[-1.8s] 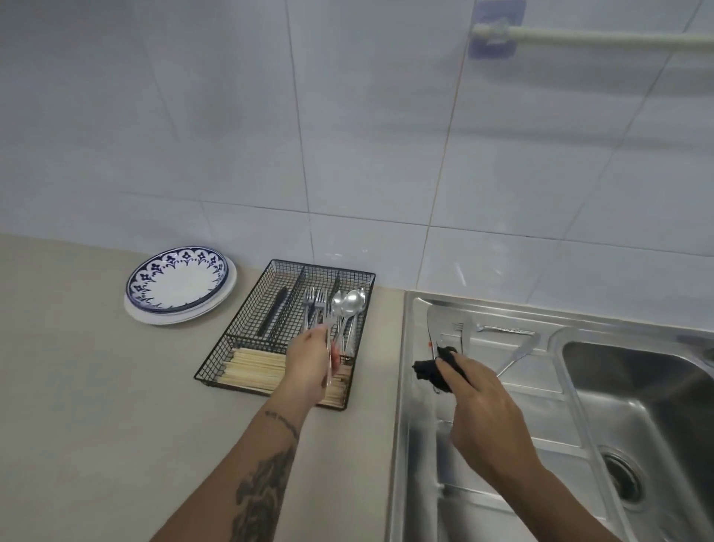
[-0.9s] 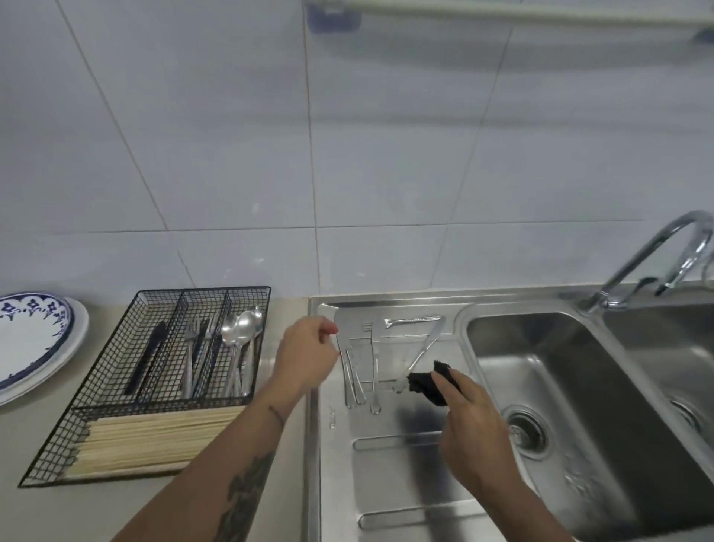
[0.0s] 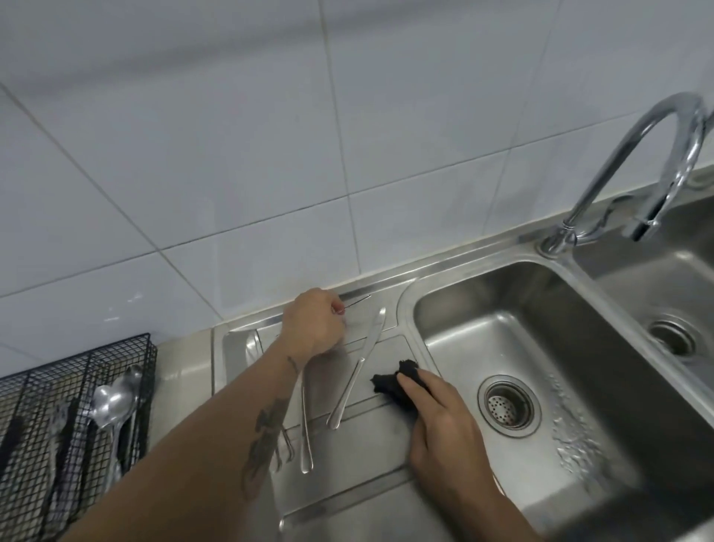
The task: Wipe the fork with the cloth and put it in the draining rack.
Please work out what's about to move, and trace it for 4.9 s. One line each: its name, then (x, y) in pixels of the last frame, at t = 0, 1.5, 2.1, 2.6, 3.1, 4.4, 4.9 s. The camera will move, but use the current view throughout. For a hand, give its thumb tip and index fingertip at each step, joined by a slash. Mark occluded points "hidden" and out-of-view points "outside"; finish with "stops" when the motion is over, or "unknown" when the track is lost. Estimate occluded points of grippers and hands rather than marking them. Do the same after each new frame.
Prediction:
black cloth: (399, 384) (379, 541) outside outside outside (308, 528) (315, 514)
steel fork: (340, 308) outside outside outside outside outside (266, 530)
left hand: (331, 317)/(344, 311) outside outside outside outside outside outside
right hand: (425, 427)/(400, 377) outside/(382, 530) outside outside outside/(314, 533) outside/(303, 541) outside/(301, 533)

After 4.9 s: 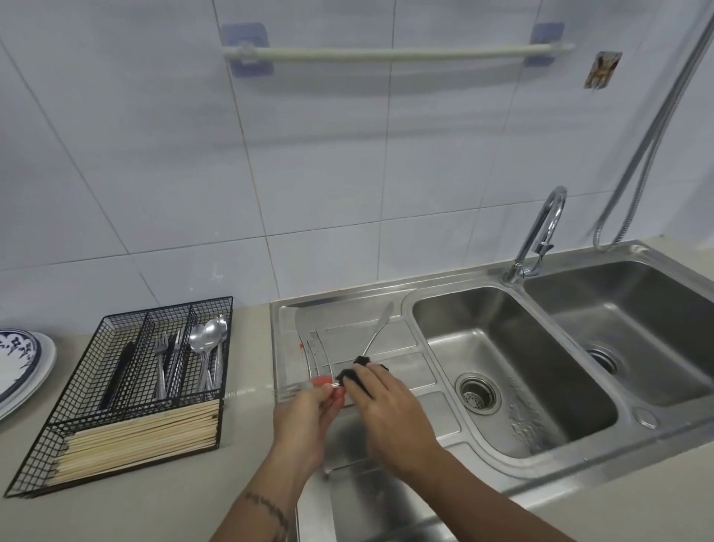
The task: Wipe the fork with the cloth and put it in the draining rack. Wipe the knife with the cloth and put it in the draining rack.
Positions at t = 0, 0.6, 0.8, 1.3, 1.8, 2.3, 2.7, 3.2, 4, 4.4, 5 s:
black cloth: (357, 374) (352, 378) (347, 372) (337, 371) (306, 359) (351, 352) (372, 347) (399, 358) (401, 365) (401, 365) (395, 370)
steel fork: (326, 384) (314, 390) (309, 387) (280, 403) (154, 354) (170, 351) (171, 364) stops
steel table knife: (375, 333) (375, 333) (375, 333) (375, 333) (375, 333) (375, 333) (375, 333) (372, 333) (373, 345) stops
left hand: (332, 394)/(332, 382) (307, 381)/(323, 388) (299, 383)/(316, 385) (248, 393)/(264, 396) (149, 349)/(159, 349) (170, 362)/(174, 346) (305, 344)/(316, 338) (364, 344)/(361, 341) (367, 351)/(361, 343) (370, 348)/(362, 342) (363, 351)/(362, 347)
right hand: (370, 429)/(348, 384) (371, 449)/(343, 389) (369, 445)/(339, 386) (363, 429)/(335, 378) (333, 426)/(309, 366) (378, 395)/(349, 354) (390, 374)/(371, 338) (403, 393)/(394, 349) (397, 403)/(391, 370) (401, 406)/(393, 356) (413, 407)/(396, 374)

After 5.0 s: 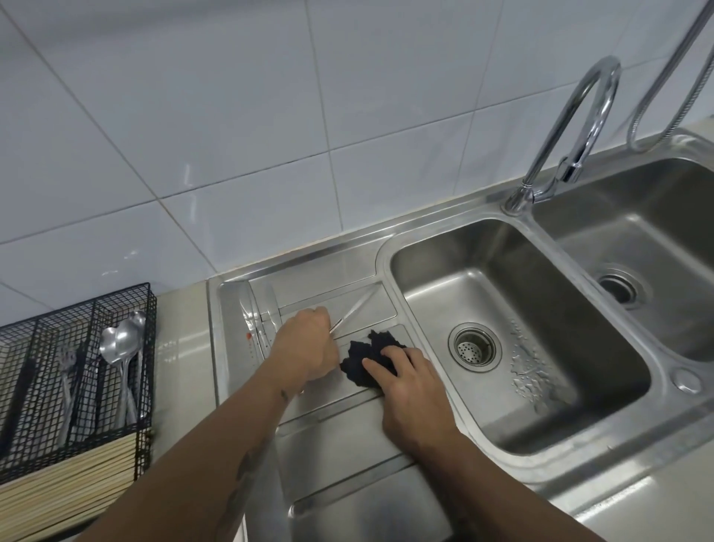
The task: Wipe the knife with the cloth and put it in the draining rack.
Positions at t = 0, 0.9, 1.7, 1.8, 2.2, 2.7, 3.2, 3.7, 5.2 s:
black cloth: (369, 358) (323, 393) (366, 411) (385, 402) (416, 363) (356, 407) (243, 441) (156, 469) (225, 359)
steel table knife: (337, 326) (291, 412) (335, 454) (349, 449) (350, 448) (262, 445) (132, 490) (112, 472) (8, 406)
left hand: (327, 336)/(326, 330) (284, 413)/(286, 407) (317, 464)/(334, 488) (333, 465)/(352, 486) (361, 461)/(373, 480) (297, 448)/(285, 446) (136, 513)/(143, 513) (85, 493)/(108, 492) outside/(7, 415)
right hand: (395, 402)/(371, 362) (346, 444)/(319, 397) (404, 442)/(364, 401) (418, 436)/(382, 393) (454, 402)/(419, 353) (397, 446)/(356, 396) (292, 460)/(247, 409) (200, 506)/(151, 457) (253, 387)/(224, 349)

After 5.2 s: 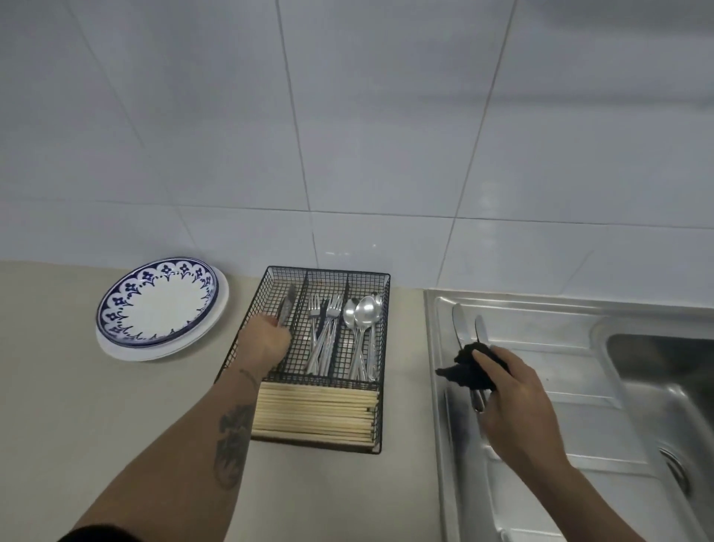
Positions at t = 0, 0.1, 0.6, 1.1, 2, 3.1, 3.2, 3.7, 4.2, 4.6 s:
black cloth: (472, 368) (482, 370) (548, 391) (584, 414) (618, 447) (562, 437) (562, 440) (561, 448) (525, 486) (532, 472)
steel table knife: (278, 326) (277, 323) (297, 322) stops
steel table knife: (486, 355) (486, 355) (486, 355) (504, 381) (528, 399) (522, 431) (520, 436) (480, 456) (467, 471) (477, 472)
left hand: (280, 331)/(286, 333) (281, 337)/(288, 336) (479, 361)/(482, 360) (513, 404)/(511, 380) (535, 407)/(530, 399) (540, 446)/(549, 435) (540, 449)/(551, 442) (478, 464)/(488, 464) (472, 494)/(491, 531) (481, 494)/(487, 522)
right hand: (492, 404)/(477, 359) (505, 405)/(490, 360) (574, 429)/(560, 380) (616, 449)/(597, 399) (659, 491)/(631, 434) (578, 484)/(558, 428) (580, 492)/(563, 433) (600, 489)/(575, 433) outside/(498, 461) (541, 541)/(514, 459)

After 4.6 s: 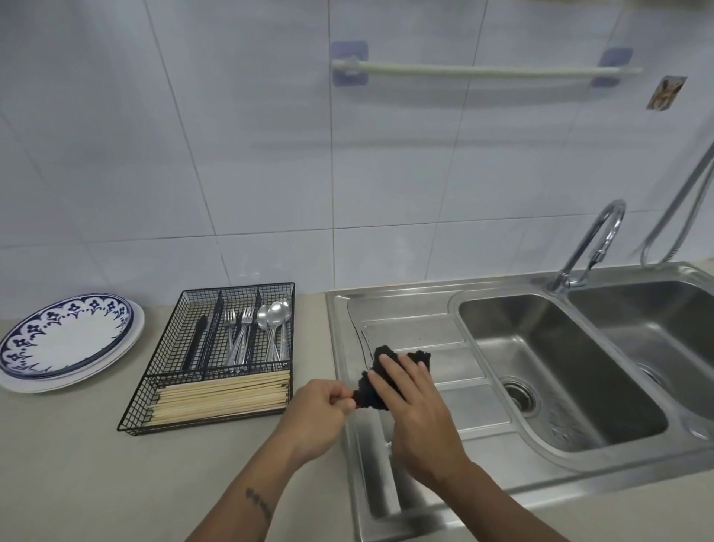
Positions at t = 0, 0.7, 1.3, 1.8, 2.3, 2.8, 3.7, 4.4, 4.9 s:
black cloth: (387, 378) (370, 373) (365, 377) (356, 385) (330, 388) (304, 379) (312, 337) (385, 338) (436, 355)
steel table knife: (357, 394) (329, 368) (312, 376) (319, 381) (292, 376) (266, 375) (194, 327) (199, 340) (199, 340)
left hand: (353, 398)/(356, 411) (340, 378)/(342, 373) (330, 375)/(326, 366) (334, 379)/(339, 377) (296, 370)/(305, 371) (275, 373)/(276, 367) (189, 326)/(196, 316) (318, 330)/(328, 323) (366, 347)/(360, 337)
right hand: (399, 423)/(373, 371) (384, 400)/(368, 360) (385, 401)/(366, 368) (381, 397)/(359, 370) (355, 406)/(331, 374) (324, 395)/(299, 368) (333, 349)/(311, 327) (404, 357)/(386, 329) (460, 373)/(436, 344)

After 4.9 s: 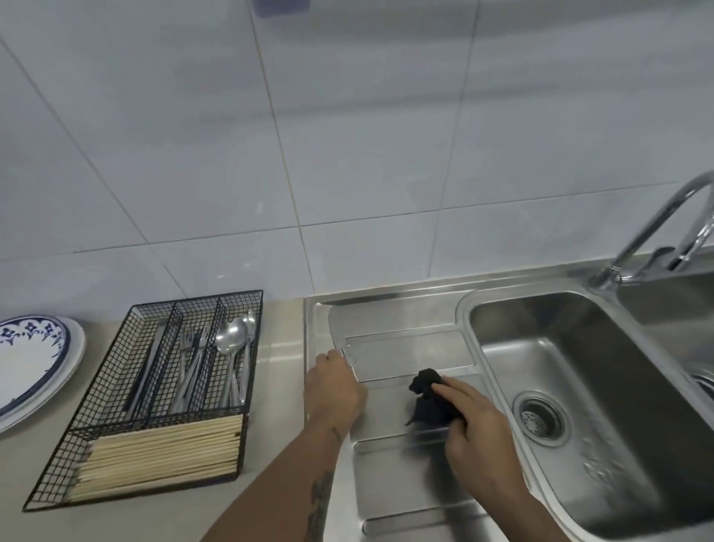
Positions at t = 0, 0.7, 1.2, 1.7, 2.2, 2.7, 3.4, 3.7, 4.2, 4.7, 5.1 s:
black cloth: (431, 399) (419, 410) (364, 423) (294, 486) (336, 460) (337, 404) (310, 433) (310, 428) (343, 402) (361, 412) (302, 434)
steel table knife: (338, 355) (314, 367) (310, 424) (290, 440) (296, 446) (306, 439) (289, 435) (291, 434) (300, 434) (296, 431) (261, 403)
left hand: (344, 380)/(339, 363) (311, 394)/(311, 374) (303, 434)/(306, 428) (274, 457)/(283, 467) (258, 489)/(271, 489) (259, 474)/(281, 472) (251, 452)/(262, 470) (249, 458)/(264, 479) (253, 465)/(268, 486) (270, 498)/(290, 497) (272, 442)/(270, 431)
right hand: (462, 426)/(431, 385) (453, 433)/(418, 393) (401, 438)/(364, 398) (327, 516)/(286, 461) (360, 481)/(327, 425) (363, 434)/(348, 371) (327, 468)/(295, 415) (341, 454)/(312, 399) (374, 444)/(345, 382) (390, 423)/(365, 365) (316, 482)/(298, 424)

